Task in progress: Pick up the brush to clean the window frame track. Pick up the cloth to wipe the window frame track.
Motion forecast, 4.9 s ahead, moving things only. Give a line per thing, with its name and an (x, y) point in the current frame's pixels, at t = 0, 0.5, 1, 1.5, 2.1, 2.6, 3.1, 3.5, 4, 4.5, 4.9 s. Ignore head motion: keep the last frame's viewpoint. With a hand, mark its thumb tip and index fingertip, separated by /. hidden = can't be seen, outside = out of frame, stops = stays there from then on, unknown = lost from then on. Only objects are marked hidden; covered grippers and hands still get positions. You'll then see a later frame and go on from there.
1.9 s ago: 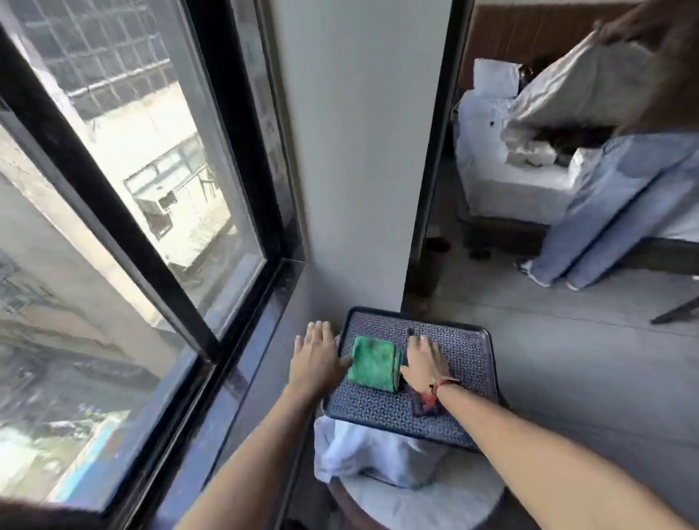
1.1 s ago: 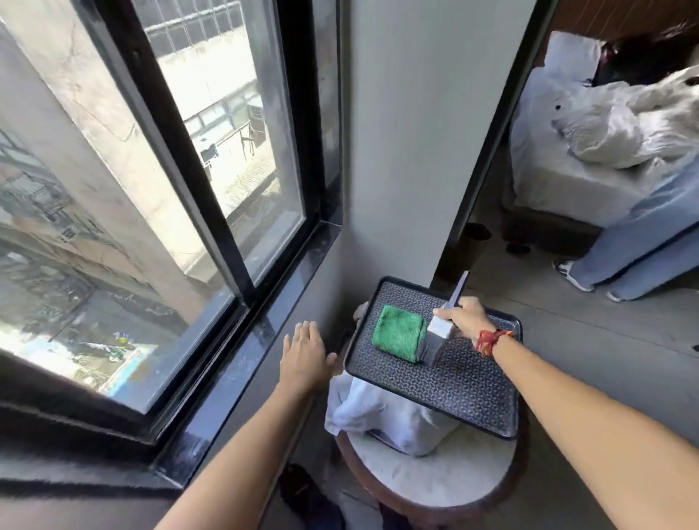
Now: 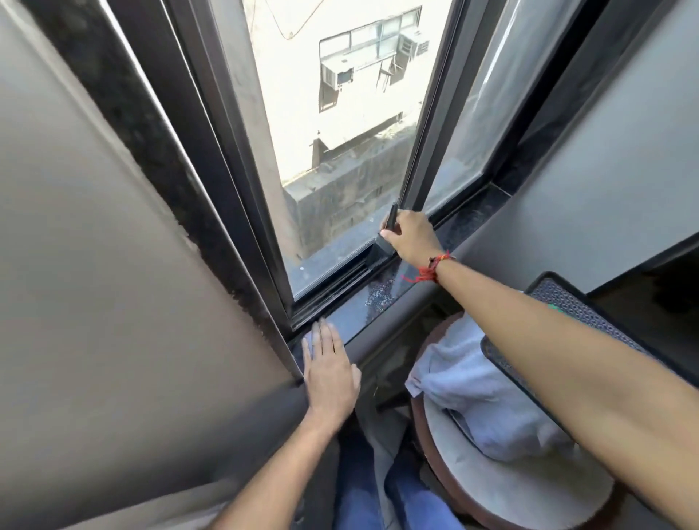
dark paintbrush with metal band: (384, 240) (337, 279) (376, 261) (409, 246) (433, 247) stops
folded green cloth: (558, 309) (558, 309) (558, 309) (558, 309) (558, 309) (555, 335) (549, 284) (388, 253) (364, 267) (385, 256) (386, 248)
left hand: (352, 368)/(325, 325) (362, 365)/(332, 332) (363, 362)/(331, 327) (366, 354)/(332, 331) (365, 356)/(330, 337) (367, 359)/(332, 332) (369, 359)/(336, 331) (362, 360)/(332, 333) stops
right hand: (384, 232)/(387, 232) (334, 273)/(334, 275) (397, 235)/(391, 237) (418, 239)/(423, 239) (439, 239)/(454, 234) (568, 327)/(600, 346) (536, 284)/(555, 289) (400, 263)/(395, 246) (371, 282)/(366, 272) (407, 257)/(392, 254) (392, 269)/(392, 245)

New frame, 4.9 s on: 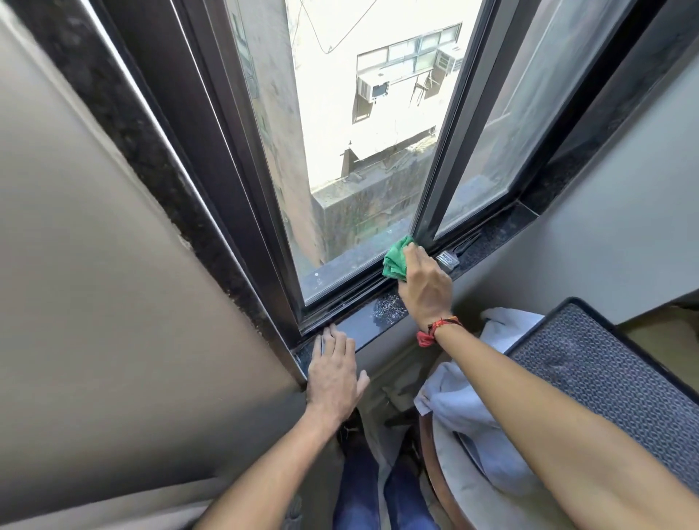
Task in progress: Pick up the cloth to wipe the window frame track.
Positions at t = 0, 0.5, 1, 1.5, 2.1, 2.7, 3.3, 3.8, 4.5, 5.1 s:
dark paintbrush with metal band: (448, 259) (448, 259) (448, 259) (448, 259) (448, 259) (448, 259) (453, 258) (481, 250) (350, 327) (335, 336)
folded green cloth: (400, 260) (346, 302) (375, 283) (394, 306) (353, 341) (334, 349) (416, 292) (422, 287) (425, 294) (440, 273)
left hand: (365, 372)/(340, 339) (367, 374)/(339, 339) (364, 379)/(335, 334) (354, 357)/(334, 328) (369, 349)/(351, 319) (339, 362)/(323, 331) (435, 312)/(410, 278) (452, 308)/(417, 274) (357, 356)/(340, 326) (409, 316)/(395, 289)
right hand: (405, 282)/(407, 257) (356, 317)/(351, 304) (381, 301)/(373, 275) (399, 332)/(386, 297) (411, 358)/(382, 308) (427, 348)/(396, 308) (451, 256)/(461, 265) (481, 256)/(491, 252) (356, 328)/(362, 327) (428, 285)/(435, 259)

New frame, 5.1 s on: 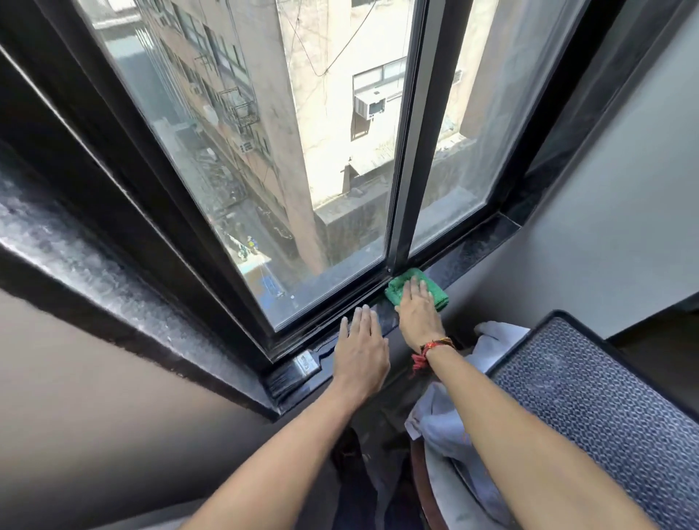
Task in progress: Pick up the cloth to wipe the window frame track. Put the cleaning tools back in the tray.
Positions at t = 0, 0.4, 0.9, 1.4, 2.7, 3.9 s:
dark paintbrush with metal band: (307, 363) (307, 363) (307, 363) (307, 363) (307, 363) (427, 337)
folded green cloth: (416, 291) (481, 238) (495, 229) (421, 290) (572, 400) (572, 400)
left hand: (383, 336)/(370, 309) (412, 329)/(394, 317) (410, 327)/(394, 310) (400, 327)/(395, 310) (443, 377)/(443, 336) (429, 385)/(445, 340)
right hand: (405, 303)/(412, 276) (476, 251)/(479, 228) (484, 242)/(488, 225) (423, 286)/(418, 275) (468, 337)/(470, 329) (481, 318)/(481, 309)

